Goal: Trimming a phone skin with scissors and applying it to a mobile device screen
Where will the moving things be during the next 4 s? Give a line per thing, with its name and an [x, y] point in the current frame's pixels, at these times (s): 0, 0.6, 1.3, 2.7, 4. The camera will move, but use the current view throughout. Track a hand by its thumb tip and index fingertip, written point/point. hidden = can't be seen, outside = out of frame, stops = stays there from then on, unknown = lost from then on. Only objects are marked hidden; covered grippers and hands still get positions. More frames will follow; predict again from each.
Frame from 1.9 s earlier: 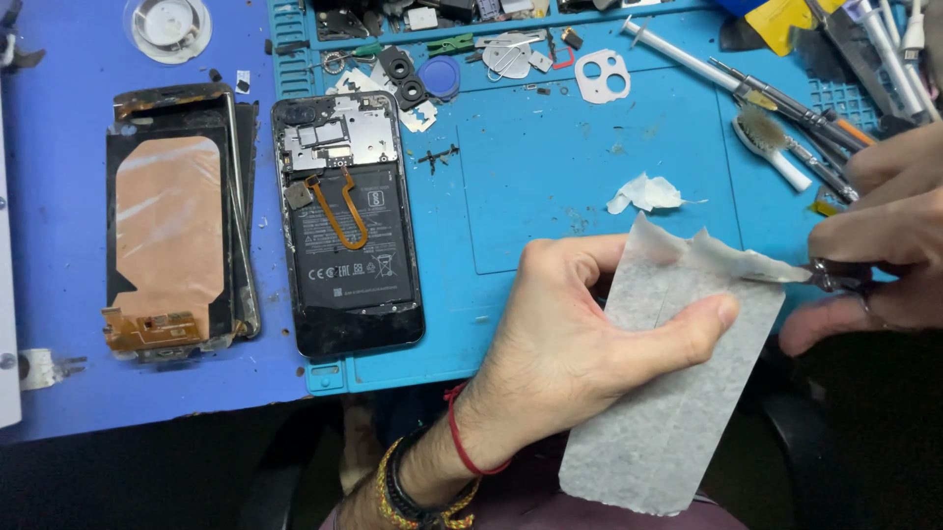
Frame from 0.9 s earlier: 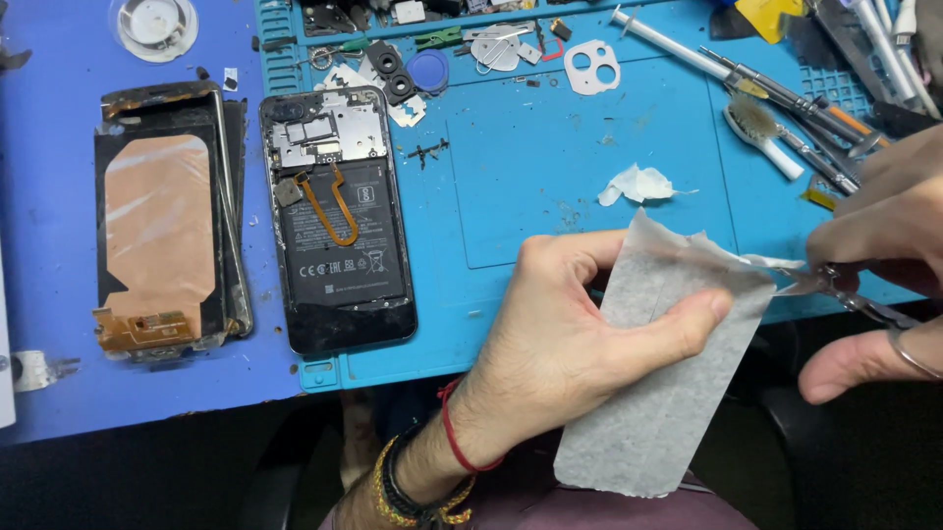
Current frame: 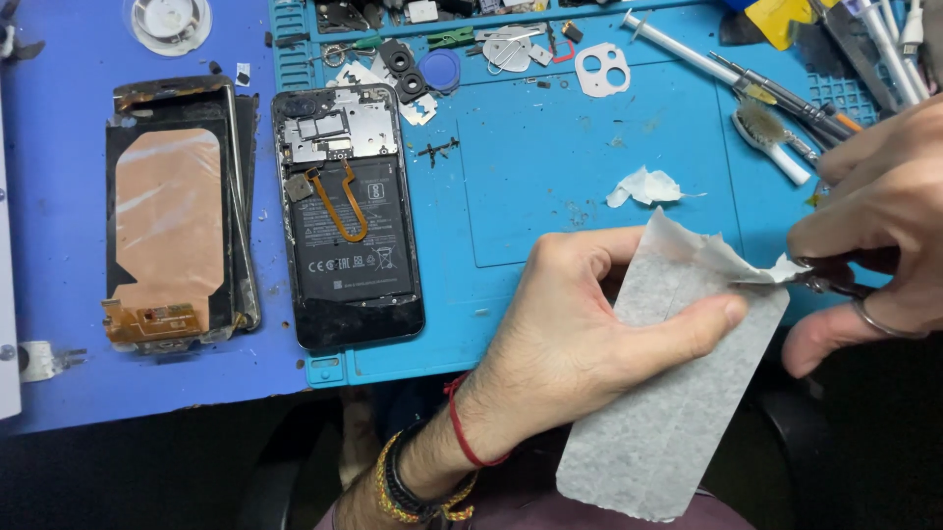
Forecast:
phone screen covered in white skin: [672, 377] [672, 368] [663, 375] [665, 373] [658, 363]
small metal scissors: [818, 275] [860, 295] [824, 300] [819, 297] [846, 277]
left hand: [734, 305]/[709, 308] [731, 301]/[687, 313] [723, 296]/[686, 313] [740, 316]/[652, 303] [736, 317]/[681, 213]
right hand: [792, 379]/[868, 263] [855, 420]/[848, 320] [783, 411]/[812, 311] [761, 389]/[836, 291] [845, 414]/[831, 312]

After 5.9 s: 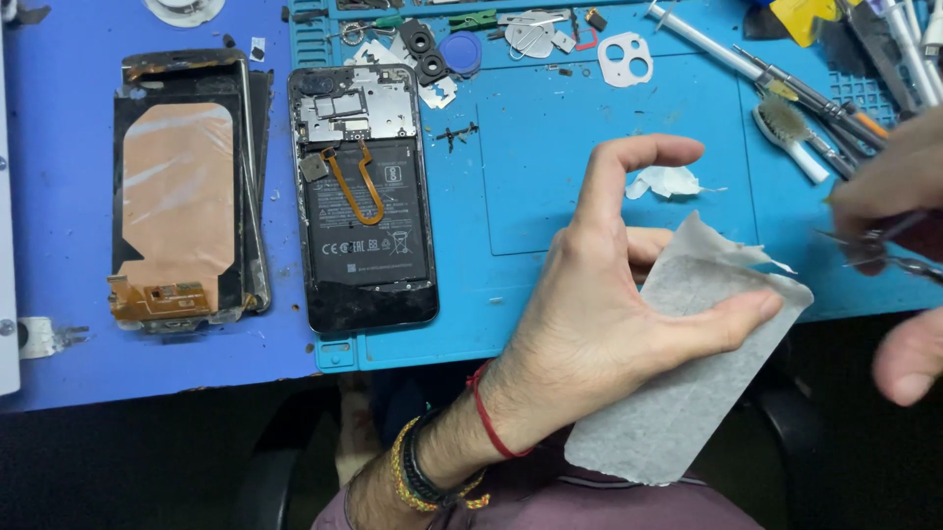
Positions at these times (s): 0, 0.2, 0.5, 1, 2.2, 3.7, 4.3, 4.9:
small metal scissors: [881, 255] [907, 315] [826, 277] [804, 277] [820, 282] [836, 299] [835, 308] [844, 301]
left hand: [768, 302]/[697, 164] [768, 295]/[692, 156] [777, 308]/[689, 157] [773, 313]/[693, 141] [774, 320]/[692, 138] [782, 342]/[693, 121] [782, 336]/[689, 116] [780, 340]/[693, 108]
right hand: [862, 394]/[852, 283] [888, 431]/[900, 315] [814, 406]/[855, 288] [766, 392]/[805, 290] [778, 400]/[784, 280] [801, 411]/[870, 275] [788, 407]/[824, 290] [795, 389]/[854, 297]

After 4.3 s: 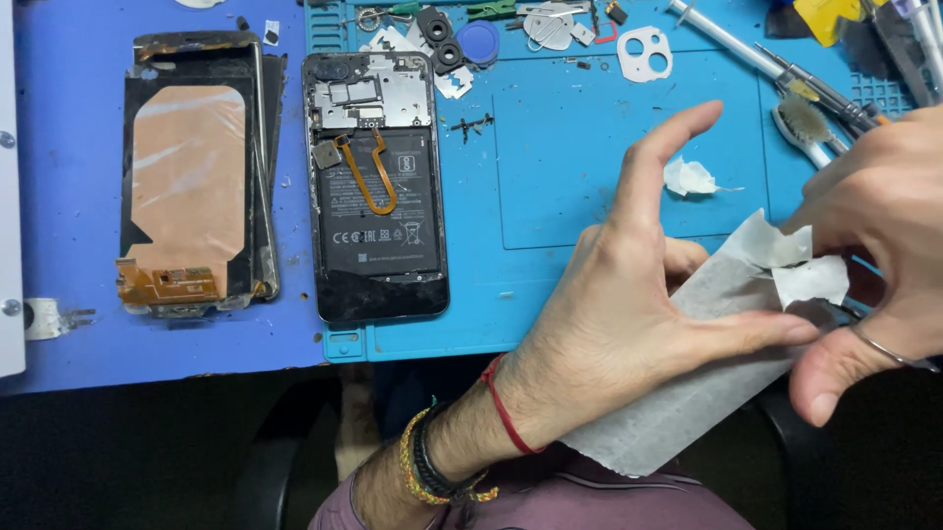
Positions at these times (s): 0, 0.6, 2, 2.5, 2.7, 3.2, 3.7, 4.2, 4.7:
phone screen covered in white skin: [698, 356] [685, 362] [881, 135] [703, 145] [651, 196] [589, 230] [591, 243] [610, 241] [606, 242]
small metal scissors: [849, 312] [857, 305] hidden [941, 249] [896, 290] outside [872, 298] [818, 261] [814, 258]
left hand: [809, 337]/[716, 113] [804, 341]/[721, 104] [535, 207]/[743, 135] [722, 257]/[685, 131] [793, 277]/[775, 147] [704, 241]/[694, 189] [703, 259]/[695, 209] [737, 257]/[720, 211] [730, 255]/[706, 224]
right hand: [797, 410]/[838, 294] [804, 392]/[868, 302] outside [793, 256]/[826, 263] [753, 298]/[759, 305] outside/[821, 426] [855, 393]/[819, 378] [741, 340]/[780, 304] [733, 346]/[805, 297]

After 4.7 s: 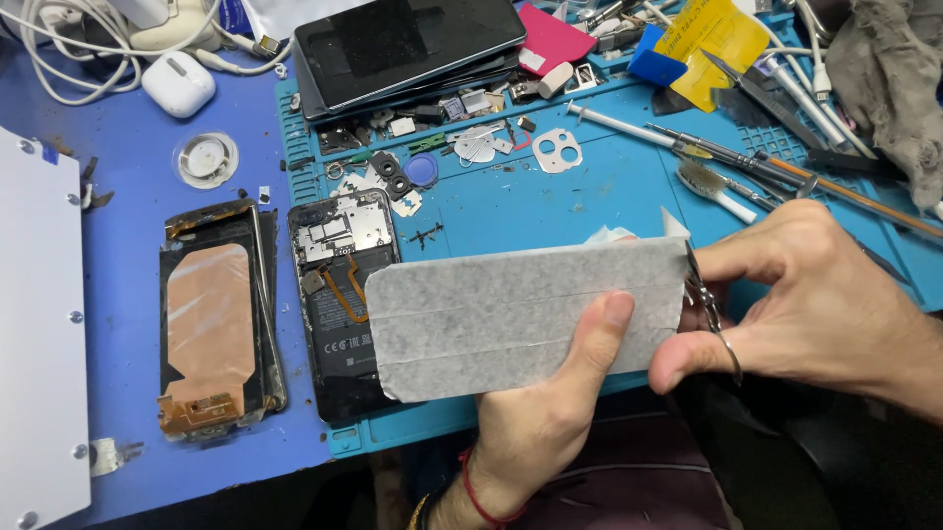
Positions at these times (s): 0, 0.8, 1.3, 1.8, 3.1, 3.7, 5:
phone screen covered in white skin: [528, 317] [548, 318] [547, 316] [547, 305] [451, 330] [526, 288] [573, 261]
small metal scissors: [707, 299] [727, 302] [747, 281] [803, 188] [633, 275] [744, 225] [753, 422]
crumpled white skin scraps: [609, 234] [609, 234] [609, 234] [609, 234] hidden [648, 209] [674, 460]
left hand: [625, 312]/[604, 288] [643, 328]/[628, 309] [633, 323]/[617, 303] [621, 312]/[619, 281] [497, 321]/[473, 264] [641, 315]/[562, 213] outside
right hand: [656, 387]/[716, 332] [686, 400]/[707, 328] [714, 373]/[730, 314] [731, 226]/[689, 214] [633, 241]/[604, 250] [684, 204]/[672, 185] [664, 448]/[683, 388]

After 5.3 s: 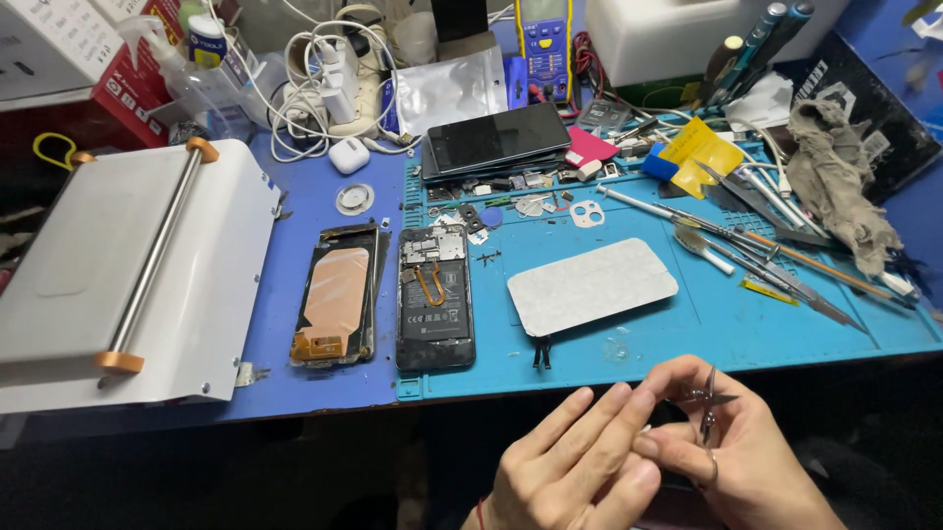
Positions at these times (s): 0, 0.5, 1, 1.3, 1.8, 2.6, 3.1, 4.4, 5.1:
small metal scissors: [707, 408] [691, 395] [700, 369] [715, 371] [706, 350] [712, 395] [561, 403] [765, 194] [765, 194]
crumpled white skin scraps: [645, 430] [614, 460] [664, 405] [674, 361] hidden hidden hidden [668, 360] hidden
left hand: [647, 472]/[639, 472] [594, 423]/[606, 418] [665, 393]/[670, 360] [668, 344]/[657, 346] [655, 385]/[675, 364] [647, 395]/[631, 345] [590, 365]/[586, 374] [653, 379]/[667, 379] [608, 488]/[630, 471]
right hand: [639, 445]/[650, 398] [622, 433]/[627, 382] [644, 397]/[645, 350] [660, 372]/[666, 342] [653, 372]/[641, 319] [650, 406]/[669, 323] [559, 341]/[561, 301] [750, 307]/[744, 263] outside

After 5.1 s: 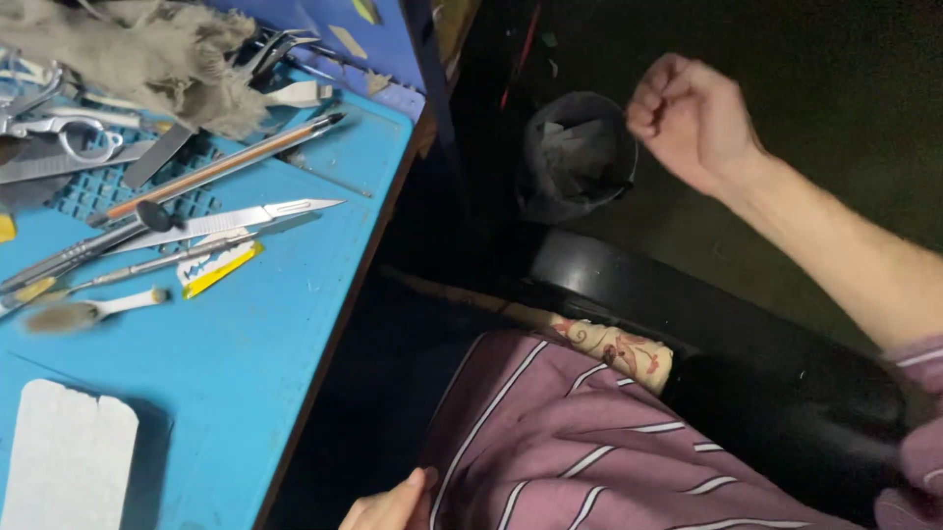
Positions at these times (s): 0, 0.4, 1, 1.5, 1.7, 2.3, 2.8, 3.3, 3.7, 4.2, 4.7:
phone screen covered in white skin: [68, 478] [68, 478] [68, 478] [112, 491] outside outside outside outside outside outside outside
left hand: [422, 506]/[417, 469] [463, 469]/[472, 453] outside outside outside outside outside outside outside outside outside
right hand: [657, 99]/[661, 94] [629, 81]/[609, 117] [519, 154]/[522, 139] [453, 361]/[433, 359] outside/[293, 497] outside outside outside outside outside outside

